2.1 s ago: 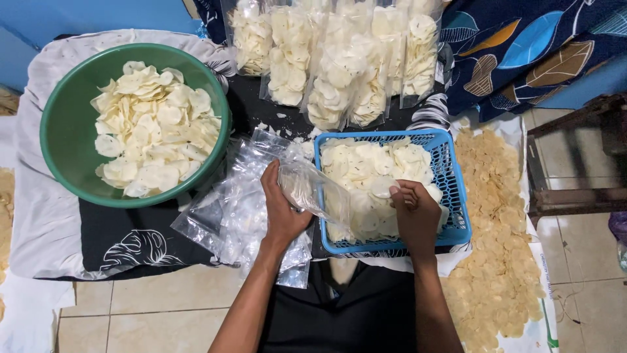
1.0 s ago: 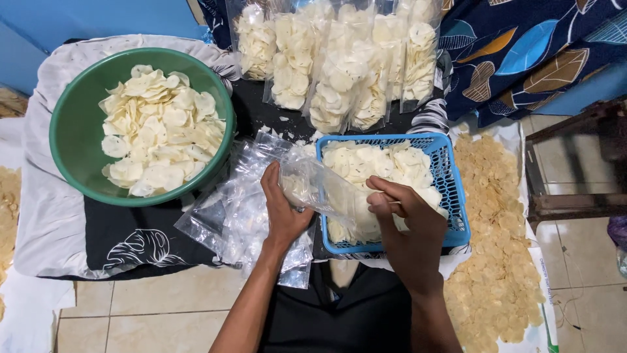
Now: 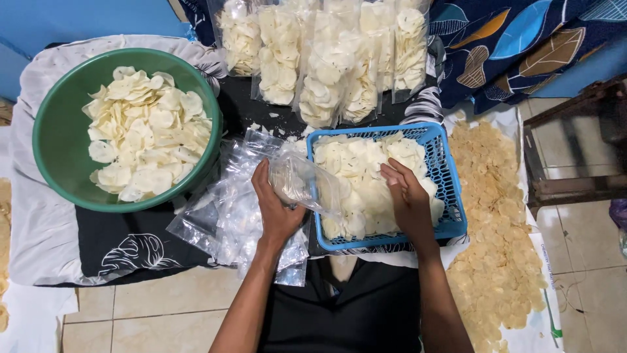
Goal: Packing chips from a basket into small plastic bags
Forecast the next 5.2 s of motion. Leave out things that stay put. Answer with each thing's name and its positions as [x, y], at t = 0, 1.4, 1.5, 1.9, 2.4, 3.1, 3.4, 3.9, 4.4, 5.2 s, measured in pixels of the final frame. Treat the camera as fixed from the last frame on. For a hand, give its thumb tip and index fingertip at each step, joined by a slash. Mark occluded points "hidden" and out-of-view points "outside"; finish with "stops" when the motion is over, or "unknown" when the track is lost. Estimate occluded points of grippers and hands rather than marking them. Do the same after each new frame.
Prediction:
clear plastic bag with chips: [303, 183] [305, 183] [303, 182] [305, 184] [303, 183] [303, 183] [303, 182] [303, 182] [291, 199] [297, 195]
round white chips: hidden [367, 188] [347, 191] hidden hidden hidden hidden hidden hidden hidden
round white chips: hidden hidden hidden hidden [386, 181] [401, 184] [377, 189] hidden hidden hidden
left hand: [306, 196]/[269, 159] [307, 195]/[271, 158] [307, 195]/[272, 159] [307, 195]/[271, 159] [305, 197]/[269, 159] [307, 196]/[271, 161] [306, 196]/[270, 160] [306, 199]/[271, 160] [305, 196]/[261, 169] [305, 194]/[266, 164]
right hand: [391, 180]/[388, 158] [370, 188]/[385, 176] [348, 192]/[363, 178] [377, 181]/[379, 172] [380, 187]/[386, 180] [400, 187]/[407, 182] [371, 189]/[378, 180] [338, 196]/[340, 168] [355, 218]/[377, 181] [386, 194]/[388, 168]

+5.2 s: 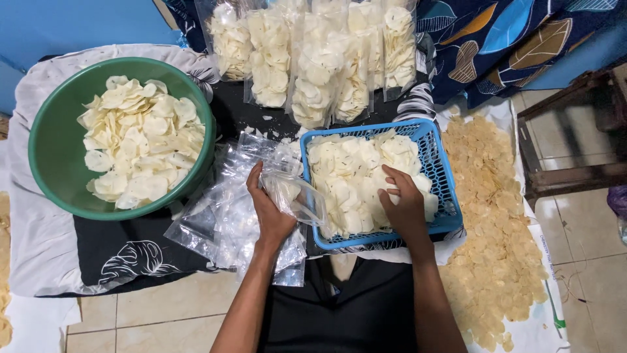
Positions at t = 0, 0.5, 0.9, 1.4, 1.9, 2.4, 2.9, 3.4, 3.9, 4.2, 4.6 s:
clear plastic bag with chips: [293, 197] [294, 193] [294, 192] [297, 191] [294, 184] [254, 167] [288, 186] [294, 185] [297, 184] stops
round white chips: hidden hidden [382, 198] [385, 189] [315, 185] hidden hidden hidden hidden hidden hidden
round white chips: hidden hidden hidden hidden hidden hidden hidden hidden [377, 190] [345, 192] hidden
left hand: [301, 196]/[261, 167] [300, 194]/[261, 167] [302, 195]/[263, 165] [303, 196]/[264, 165] [303, 195]/[265, 163] [296, 180]/[246, 163] [305, 198]/[264, 172] [307, 195]/[267, 167] [304, 198]/[267, 167] stops
right hand: [382, 192]/[382, 166] [381, 190]/[378, 182] [374, 204]/[373, 186] [385, 181]/[388, 179] [305, 185]/[312, 169] [372, 191]/[367, 186] [358, 217]/[365, 196] [382, 188]/[383, 182] [380, 192]/[384, 184] [352, 196]/[361, 181] [360, 187]/[360, 170]

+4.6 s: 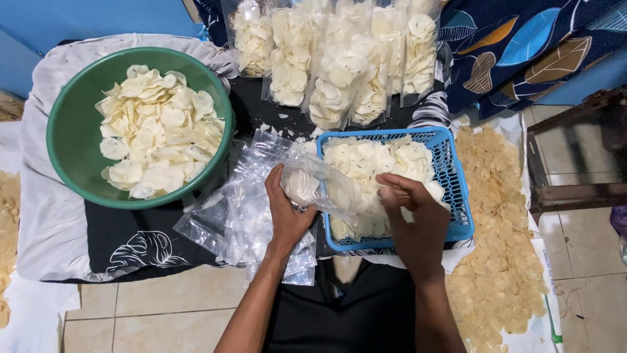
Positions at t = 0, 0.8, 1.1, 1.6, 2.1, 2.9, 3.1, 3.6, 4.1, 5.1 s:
round white chips: hidden hidden hidden hidden hidden [393, 188] [372, 188] hidden hidden hidden
right hand: [380, 190]/[382, 173] [407, 187]/[403, 179] [380, 204]/[387, 185] [404, 189]/[410, 186] [399, 197]/[398, 186] [396, 190]/[402, 183] [380, 190]/[386, 179] [386, 174]/[387, 164] [369, 196]/[378, 193] [397, 199]/[399, 177]

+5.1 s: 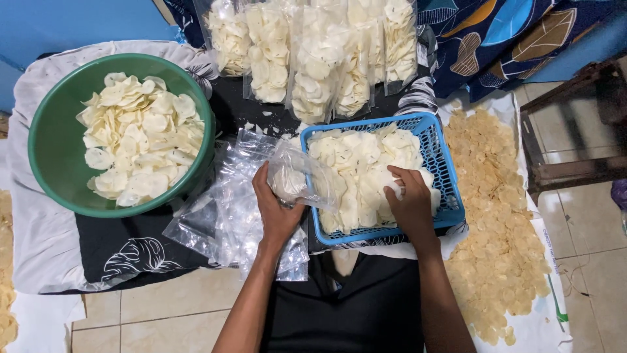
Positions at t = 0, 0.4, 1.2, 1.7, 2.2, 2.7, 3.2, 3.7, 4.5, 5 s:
round white chips: hidden [400, 179] [359, 185] hidden hidden hidden hidden hidden hidden hidden
right hand: [386, 189]/[387, 167] [391, 174]/[392, 160] [362, 174]/[363, 166] [369, 155]/[365, 151] [361, 191]/[376, 173] [372, 192]/[377, 177] [373, 193]/[377, 180] [383, 180]/[384, 173] [376, 165]/[378, 155] [358, 201]/[377, 168]

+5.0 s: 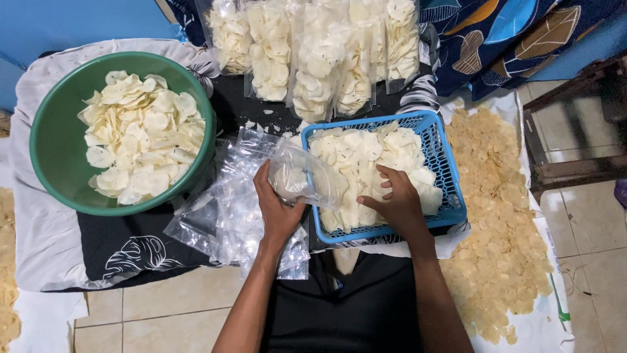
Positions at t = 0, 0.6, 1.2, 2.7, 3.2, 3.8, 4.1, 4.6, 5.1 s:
right hand: [359, 200]/[378, 167] [377, 192]/[383, 175] [381, 195]/[392, 178] [330, 178]/[333, 155] [372, 181]/[381, 162] [375, 176]/[375, 168] [370, 187]/[366, 172] [384, 178]/[379, 165] [377, 184]/[377, 177]

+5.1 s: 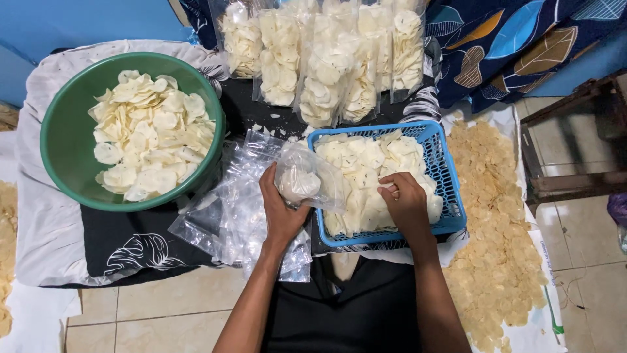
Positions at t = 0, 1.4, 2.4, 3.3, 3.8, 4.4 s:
round white chips: hidden hidden hidden [373, 164] [391, 167] [341, 176]
right hand: [379, 190]/[380, 183] [360, 174]/[355, 173] [364, 174]/[382, 150] [367, 167]/[372, 158] [385, 165]/[388, 166] [342, 182]/[351, 163]

